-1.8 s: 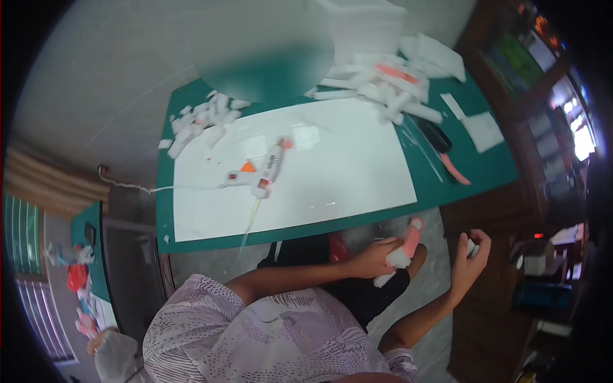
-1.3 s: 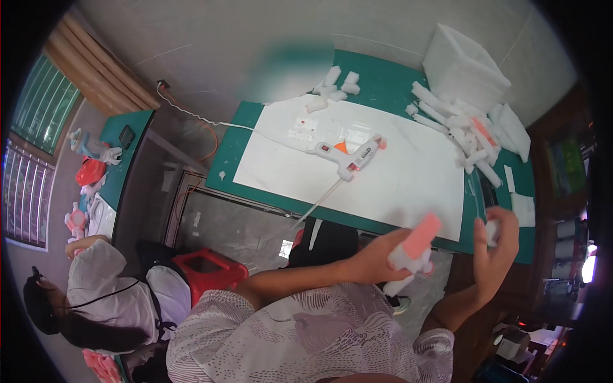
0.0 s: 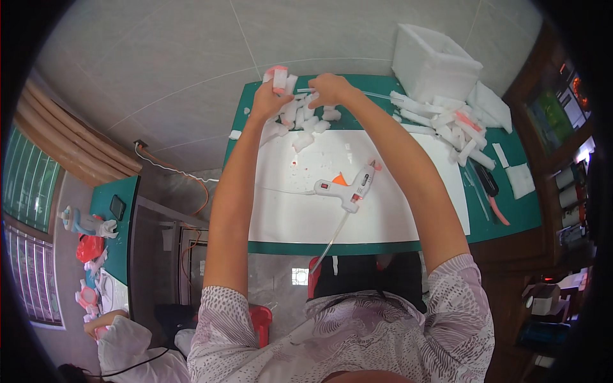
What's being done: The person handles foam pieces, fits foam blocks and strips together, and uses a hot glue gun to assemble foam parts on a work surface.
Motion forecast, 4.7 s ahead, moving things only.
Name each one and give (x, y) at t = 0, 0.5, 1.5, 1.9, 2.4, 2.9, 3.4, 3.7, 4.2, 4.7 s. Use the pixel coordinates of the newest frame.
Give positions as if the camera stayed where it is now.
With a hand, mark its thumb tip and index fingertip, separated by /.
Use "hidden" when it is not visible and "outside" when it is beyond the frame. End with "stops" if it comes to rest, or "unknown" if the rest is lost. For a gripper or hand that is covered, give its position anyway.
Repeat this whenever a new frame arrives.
pink foam strip: (277, 73) (276, 76) (243, 80) (250, 78) (278, 76) (264, 159) (391, 288) (397, 287) (407, 285) (417, 284)
long translucent glue stick: (359, 93) (359, 103) (482, 159) (516, 183) (505, 188) stops
white foam block: (280, 80) (279, 88) (241, 96) (245, 94) (264, 90) (322, 189) (376, 290) (380, 291) (388, 294) (395, 296)
left hand: (293, 99)/(282, 88) (291, 106)/(285, 92) (257, 95)/(251, 97) (259, 96)/(254, 94) (280, 94)/(275, 87) (261, 194)/(251, 164) (388, 301)/(382, 284) (390, 297)/(381, 280) (384, 307)/(385, 297) (373, 296)/(371, 281)
right hand: (312, 108)/(314, 92) (311, 116)/(317, 100) (440, 46)/(438, 53) (534, 202)/(529, 194) (518, 216)/(519, 207) (514, 218)/(516, 212) (390, 296)/(386, 273) (382, 295)/(378, 270) (384, 304)/(373, 280) (408, 281)/(414, 245)

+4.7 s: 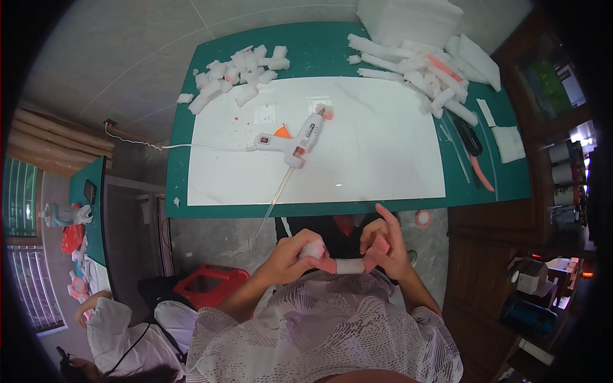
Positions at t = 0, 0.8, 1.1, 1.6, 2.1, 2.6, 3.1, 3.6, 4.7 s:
pink foam strip: (375, 253) (394, 236) (392, 242) (389, 238) (412, 252) (382, 256) (357, 265) (399, 242) (321, 57)
pink foam strip: (324, 262) (348, 234) (350, 241) (337, 255) (330, 233) (349, 230) hidden hidden (314, 243)
white foam block: (350, 266) (374, 226) (378, 238) (363, 265) (360, 235) (374, 234) (352, 244) (382, 232) (312, 74)
left hand: (323, 264)/(322, 247) (361, 263)/(360, 240) (363, 260)/(358, 236) (353, 252)/(351, 231) (343, 248)/(344, 238) (356, 240)/(356, 237) (344, 244)/(345, 228) (344, 249)/(348, 242) (319, 247)/(323, 240)
right hand: (365, 248)/(371, 207) (375, 235)/(377, 226) (368, 241)/(380, 224) (363, 235)/(361, 235) (388, 250)/(381, 230) (364, 247)/(366, 216) (346, 249)/(347, 230) (371, 246)/(368, 238) (313, 70)/(318, 75)

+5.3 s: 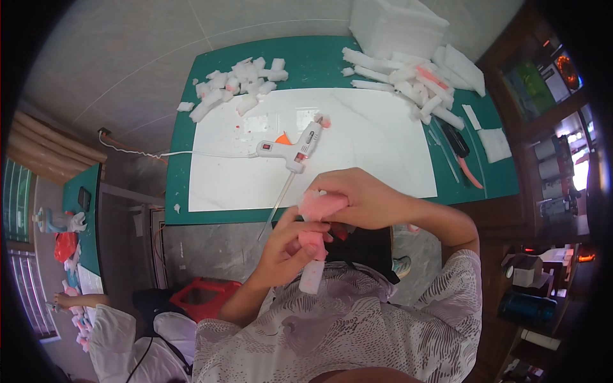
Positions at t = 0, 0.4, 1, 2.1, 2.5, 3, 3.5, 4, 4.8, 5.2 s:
pink foam strip: (323, 205) (411, 73) (417, 78) stops
pink foam strip: (312, 241) (318, 241) (300, 208) (300, 242) (212, 248) (359, 58) (456, 100) stops
white foam block: (311, 277) (318, 276) (308, 249) (326, 239) (292, 130) (265, 47) stops
left hand: (317, 244)/(326, 225) (320, 244)/(327, 234) (296, 204)/(303, 192) (313, 258)/(318, 247) (229, 255)/(228, 242) (362, 67)/(361, 58) (371, 76)/(381, 66) (253, 158)/(260, 143) (279, 159)/(283, 144) (276, 160)/(277, 144)
right hand: (324, 211)/(310, 195) (403, 81)/(412, 65) (325, 250)/(311, 242) (337, 251)/(328, 240) (245, 79)/(255, 55) (376, 143)/(379, 132) (428, 265)/(432, 262) (416, 183)/(416, 175) (345, 135)/(347, 125) (327, 129)/(333, 123)

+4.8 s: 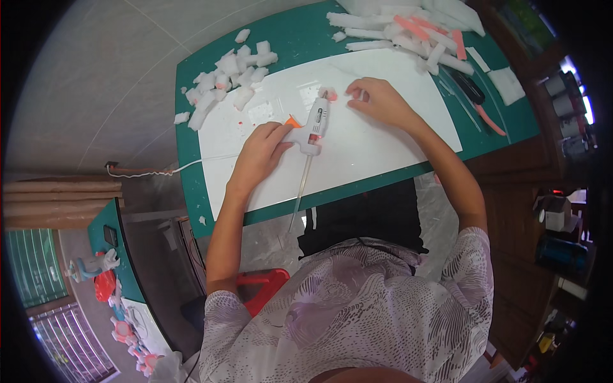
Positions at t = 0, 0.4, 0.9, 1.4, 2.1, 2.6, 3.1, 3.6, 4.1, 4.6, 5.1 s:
left hand: (290, 146)/(290, 129) (287, 147)/(285, 131) (287, 149)/(285, 131) (286, 150)/(285, 131) (282, 148)/(285, 131) (281, 150)/(284, 131) (283, 148)/(286, 130) (279, 150)/(282, 132) (271, 150)/(271, 131) (230, 172)/(232, 175) (229, 173)/(229, 172)
right hand: (353, 104)/(353, 93) (333, 101)/(337, 93) (337, 98)/(339, 97) (344, 98)/(345, 97) (340, 93)/(339, 90) (338, 90)/(333, 89) (340, 91)/(334, 88) (336, 96)/(331, 91) (344, 90)/(337, 81) (349, 77)/(345, 59) (346, 87)/(339, 73)

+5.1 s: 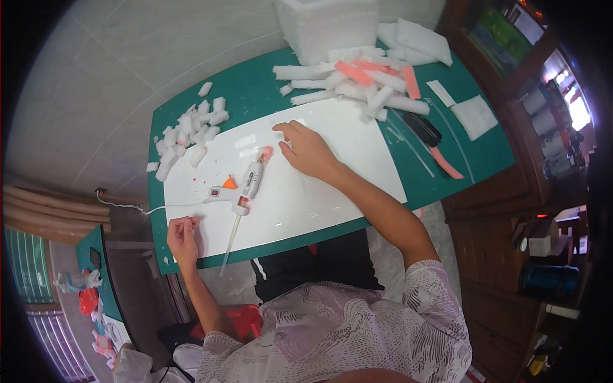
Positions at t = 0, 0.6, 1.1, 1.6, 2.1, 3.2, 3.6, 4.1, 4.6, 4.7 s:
pink foam strip: (354, 74) (354, 74) (354, 74) (372, 59) (250, 160) (306, 182) (304, 187) stops
pink foam strip: (374, 68) (374, 68) (374, 68) (390, 68) (285, 131) (306, 166) (301, 166) (298, 171) stops
left hand: (187, 220)/(188, 219) (184, 158)/(188, 156) (337, 75)/(353, 63) (355, 58)/(365, 52) (258, 146)/(255, 131) (300, 209)/(299, 197) (298, 211)/(297, 201) (296, 201)/(297, 190) stops
right hand: (284, 144)/(277, 130) (281, 149)/(276, 138) (285, 138)/(283, 133) (285, 151)/(277, 144) (274, 136)/(272, 124) (314, 160)/(311, 152) (316, 161)/(312, 151) (318, 169)/(312, 162) (322, 172)/(312, 163) (321, 180)/(310, 164)

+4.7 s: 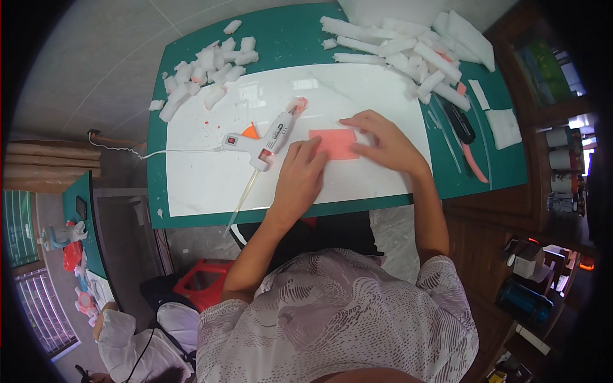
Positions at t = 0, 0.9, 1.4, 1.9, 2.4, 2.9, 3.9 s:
left hand: (318, 167)/(324, 155) (319, 160)/(313, 138) (322, 167)/(317, 146) (198, 127)/(194, 114) (208, 95)/(209, 82) (185, 61)/(188, 41) (156, 111)/(152, 107)
right hand: (355, 148)/(346, 128) (354, 160)/(344, 129) (357, 160)/(347, 129) (358, 147)/(343, 118) (363, 114)/(362, 105) (366, 116)/(364, 106) (363, 121)/(361, 112)

